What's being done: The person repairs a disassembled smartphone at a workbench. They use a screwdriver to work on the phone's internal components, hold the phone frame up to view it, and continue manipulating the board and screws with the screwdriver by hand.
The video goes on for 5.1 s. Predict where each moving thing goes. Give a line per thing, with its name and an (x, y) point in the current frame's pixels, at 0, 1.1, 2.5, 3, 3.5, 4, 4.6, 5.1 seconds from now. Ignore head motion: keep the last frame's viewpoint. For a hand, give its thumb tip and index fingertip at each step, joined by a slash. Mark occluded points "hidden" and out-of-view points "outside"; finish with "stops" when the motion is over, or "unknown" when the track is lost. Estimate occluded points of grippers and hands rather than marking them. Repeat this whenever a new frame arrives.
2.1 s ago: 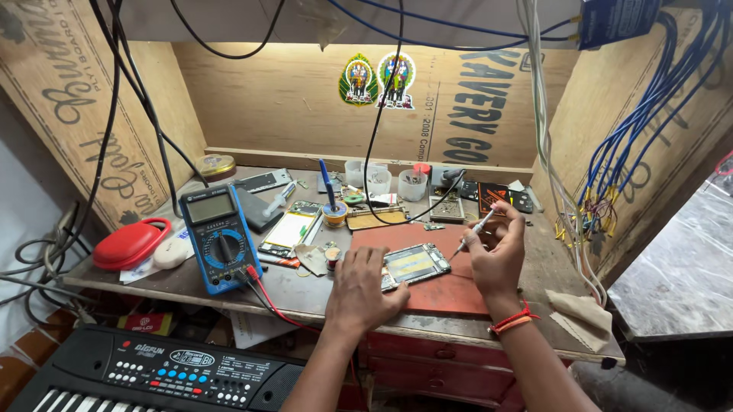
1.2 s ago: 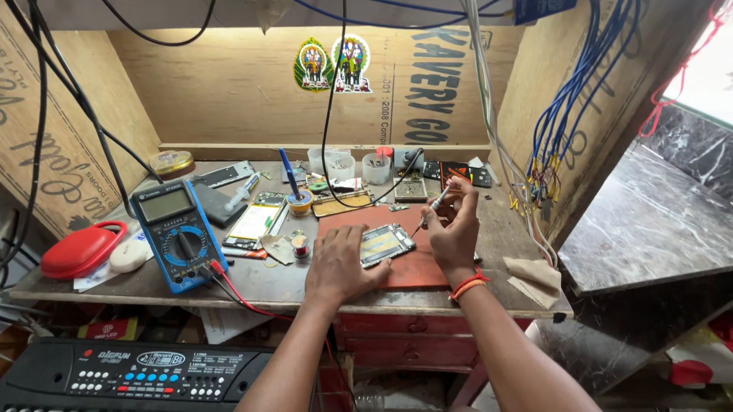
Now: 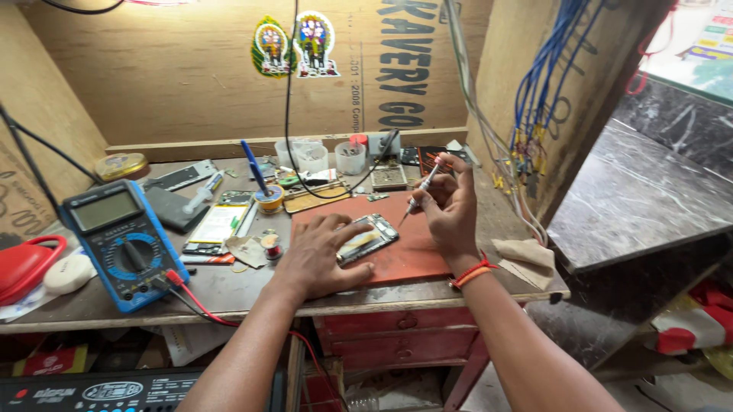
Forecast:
small silver screwdriver: (419, 192) (396, 199) (390, 200) stops
left hand: (370, 272)/(368, 227) (356, 252)/(370, 233) stops
right hand: (414, 191)/(434, 159) (389, 207)/(401, 169) (386, 207)/(392, 167) (388, 207)/(393, 166) (397, 206)/(394, 165) (389, 207)/(396, 168) stops

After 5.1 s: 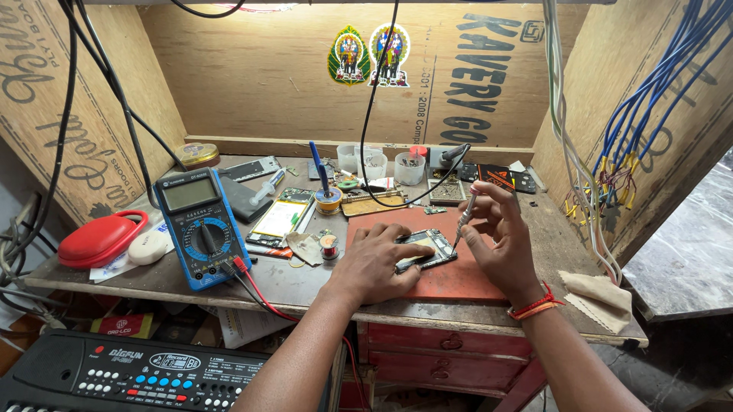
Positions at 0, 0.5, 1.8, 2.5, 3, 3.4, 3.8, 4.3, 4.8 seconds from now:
small silver screwdriver: (464, 223) (463, 221) (474, 216) stops
right hand: (460, 228)/(475, 187) (457, 229)/(471, 188) (472, 215)/(491, 181) stops

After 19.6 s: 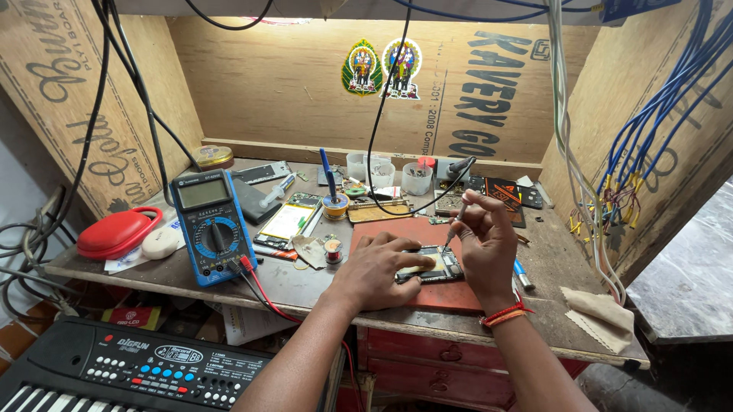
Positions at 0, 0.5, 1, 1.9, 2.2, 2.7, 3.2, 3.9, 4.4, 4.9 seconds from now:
small silver screwdriver: (455, 227) (458, 227) (490, 227) (461, 225) stops
right hand: (455, 220)/(467, 194) (461, 219)/(473, 196) (494, 214)/(517, 194) (461, 217)/(471, 191) (456, 217)/(474, 191) (456, 218)/(473, 192) (468, 215)/(475, 190) stops

